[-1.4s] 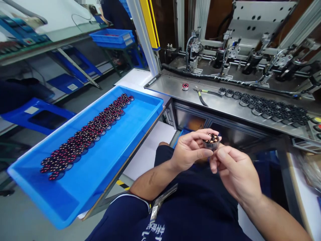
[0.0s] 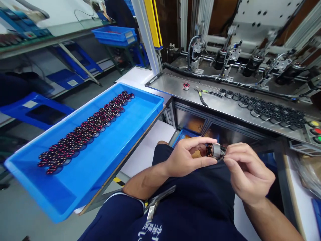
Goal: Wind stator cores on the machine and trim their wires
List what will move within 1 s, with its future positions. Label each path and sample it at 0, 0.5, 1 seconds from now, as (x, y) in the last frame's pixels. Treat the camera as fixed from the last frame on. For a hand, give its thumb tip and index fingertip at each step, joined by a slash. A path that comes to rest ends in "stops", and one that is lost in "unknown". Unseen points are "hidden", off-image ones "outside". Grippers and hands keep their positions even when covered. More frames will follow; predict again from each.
copper-wound stator with silver ring: (213, 151) (210, 153) (204, 159)
left hand: (217, 166)/(218, 142) (208, 160)/(221, 149) (206, 167)/(216, 158)
right hand: (222, 159)/(224, 161) (233, 161)/(230, 162) (233, 163)/(231, 153)

